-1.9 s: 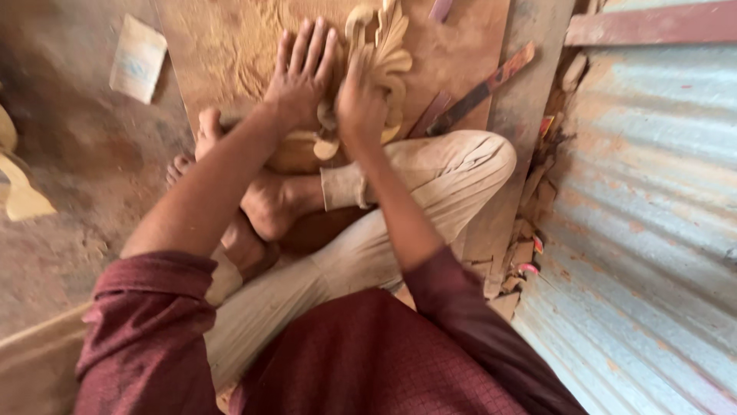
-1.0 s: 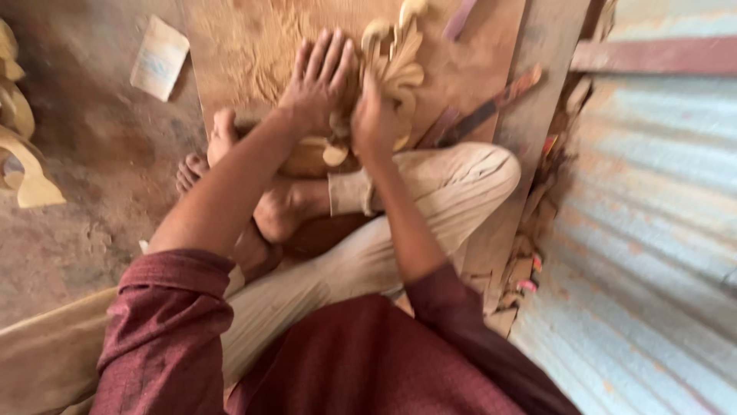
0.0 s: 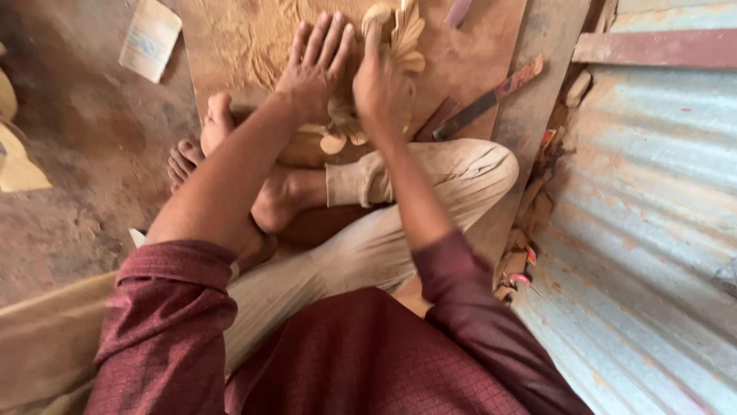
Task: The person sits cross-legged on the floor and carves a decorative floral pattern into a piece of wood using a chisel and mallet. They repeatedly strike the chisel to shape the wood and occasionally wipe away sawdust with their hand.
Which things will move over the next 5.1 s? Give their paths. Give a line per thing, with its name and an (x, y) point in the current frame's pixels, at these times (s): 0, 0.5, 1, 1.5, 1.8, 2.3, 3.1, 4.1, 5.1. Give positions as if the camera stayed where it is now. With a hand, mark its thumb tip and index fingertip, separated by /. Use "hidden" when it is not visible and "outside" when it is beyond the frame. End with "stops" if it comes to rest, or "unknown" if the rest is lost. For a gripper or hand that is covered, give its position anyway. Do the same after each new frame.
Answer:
small folded piece of sandpaper: (375, 25) (361, 30) (372, 17) (375, 21) (376, 24) (378, 28) hidden (380, 35) (373, 21)
left hand: (330, 122)/(344, 30) (343, 132)/(351, 30) (335, 117)/(348, 26) (340, 122)/(345, 23) (342, 126)/(346, 21) (345, 119)/(346, 15) (345, 118)/(348, 14) (343, 117)/(346, 15) (349, 110)/(350, 12)
right hand: (371, 67)/(377, 28) (361, 36)/outside (369, 37)/outside (378, 25)/outside (378, 16)/(373, 4) (390, 16)/(382, 3) (392, 14)/(389, 15) (388, 26)/(378, 12) (385, 34)/(378, 17)

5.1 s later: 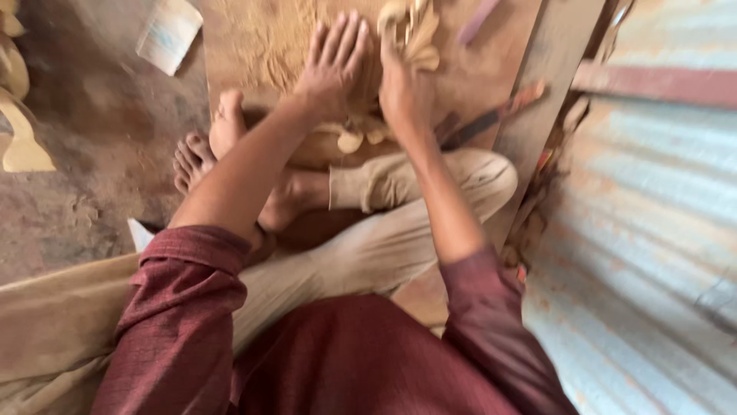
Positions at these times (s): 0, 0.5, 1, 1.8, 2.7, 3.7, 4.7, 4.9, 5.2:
small folded piece of sandpaper: (387, 35) (379, 55) hidden hidden (377, 50) hidden (387, 59) stops
right hand: (397, 48)/(391, 31) (386, 52)/(381, 42) (408, 33)/(407, 21) (393, 36)/(390, 30) (389, 49)/(382, 35) (395, 36)/(391, 33) (394, 47)/(386, 33) (402, 24)/(399, 14) (392, 82)/(385, 62)

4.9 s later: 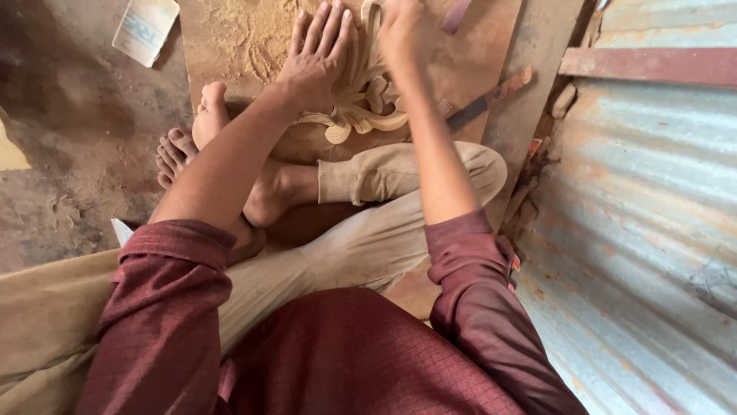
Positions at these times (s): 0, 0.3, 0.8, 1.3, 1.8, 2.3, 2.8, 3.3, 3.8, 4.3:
small folded piece of sandpaper: (374, 47) (376, 48) (375, 46) (375, 45) (371, 18) (366, 56) (366, 53) (367, 50) stops
left hand: (341, 117)/(343, 12) (339, 110)/(350, 11) (273, 118)/(343, 46) (331, 93)/(349, 37) (301, 122)/(338, 45) (295, 103)/(327, 60) (290, 127)/(335, 53) (278, 111)/(335, 57) (285, 126)/(337, 50) (279, 114)/(334, 53)
right hand: (386, 11)/(382, 1) (378, 71)/(370, 51) (377, 66)/(369, 50) (375, 64)/(370, 45) (371, 55)/(368, 29) (371, 53)/(366, 28) (372, 47)/(367, 23) (372, 56)/(369, 22) (374, 50)/(377, 13) (371, 40)/(372, 10)

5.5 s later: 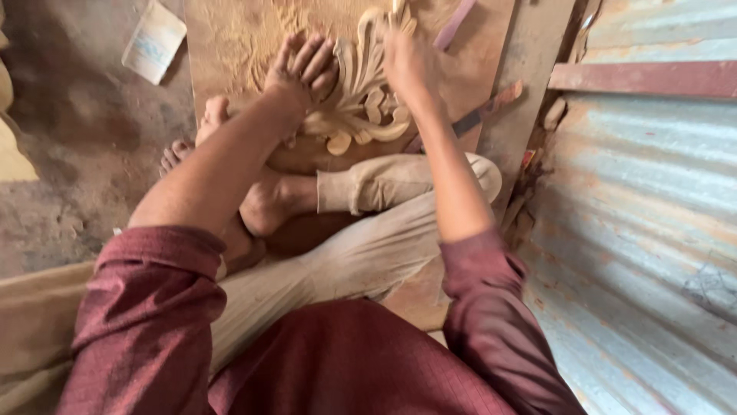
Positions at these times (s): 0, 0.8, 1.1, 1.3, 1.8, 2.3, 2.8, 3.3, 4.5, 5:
carved floral wooden ornament: (354, 84) (360, 81) (329, 68) (351, 69) (358, 32) outside (348, 55) (350, 54) (343, 105) (327, 105)
small folded piece of sandpaper: hidden (465, 155) (457, 148) (459, 150) (457, 149) (454, 146) (453, 148) (453, 147) (402, 126) hidden
left hand: (291, 136)/(335, 65) (312, 123)/(330, 78) (367, 84)/(376, 76) (315, 6)/(345, 41) unknown
right hand: (380, 47)/(369, 30) (457, 176)/(466, 151) (450, 174)/(459, 150) (452, 173)/(463, 148) (450, 170)/(461, 147) (446, 166)/(456, 141) (445, 168)/(455, 145) (446, 166)/(456, 144) (401, 152)/(406, 129) (339, 111)/(341, 82)

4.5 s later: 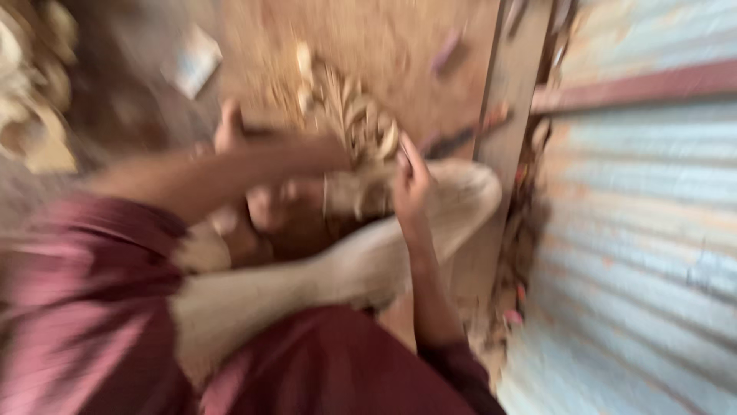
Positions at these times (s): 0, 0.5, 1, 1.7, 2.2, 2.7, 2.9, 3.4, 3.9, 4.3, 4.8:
small folded piece of sandpaper: (402, 134) hidden hidden (349, 90) (348, 89) (341, 124) (348, 80) (343, 115) (350, 87) (340, 123) (350, 77)
left hand: (324, 165)/(331, 163) (227, 144)/(230, 137) (255, 175)/(251, 166) (238, 200)/(225, 190) (241, 203)/(226, 190) (243, 204)/(219, 190) (244, 201)/(223, 193) (240, 203)/(220, 192) (243, 206)/(221, 192) (242, 207)/(222, 193) (237, 208)/(232, 200)
right hand: (402, 157)/(406, 137) (344, 129)/(346, 105) (343, 95)/(348, 81) (346, 114)/(347, 92) (345, 110)/(347, 90) (345, 124)/(345, 93) (349, 112)/(348, 92) (348, 117)/(348, 93) (349, 112)/(348, 94) stops

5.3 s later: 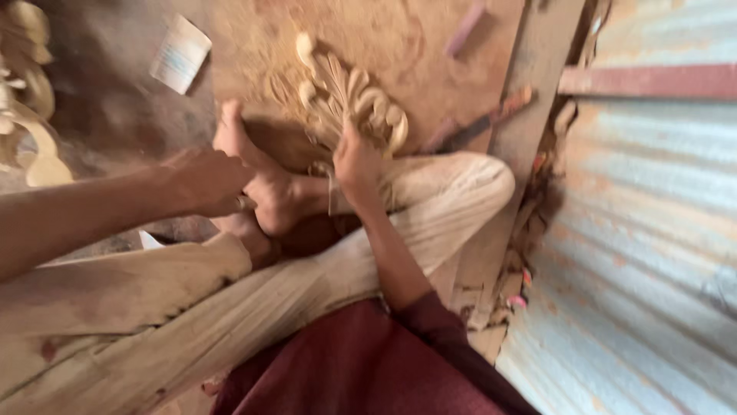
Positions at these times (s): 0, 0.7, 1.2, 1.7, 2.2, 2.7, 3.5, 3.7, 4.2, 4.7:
small folded piece of sandpaper: (347, 115) (350, 114) (361, 56) (350, 115) (361, 69) (355, 105) (357, 98) (361, 90) (359, 91) (373, 94)
right hand: (354, 93)/(355, 65) (353, 106)/(356, 79) (358, 94)/(361, 70) (353, 111)/(355, 92) (355, 99)/(354, 94) (354, 103)/(354, 85) (356, 105)/(357, 81) (359, 101)/(359, 79) (356, 101)/(357, 79) (367, 115)/(365, 102)

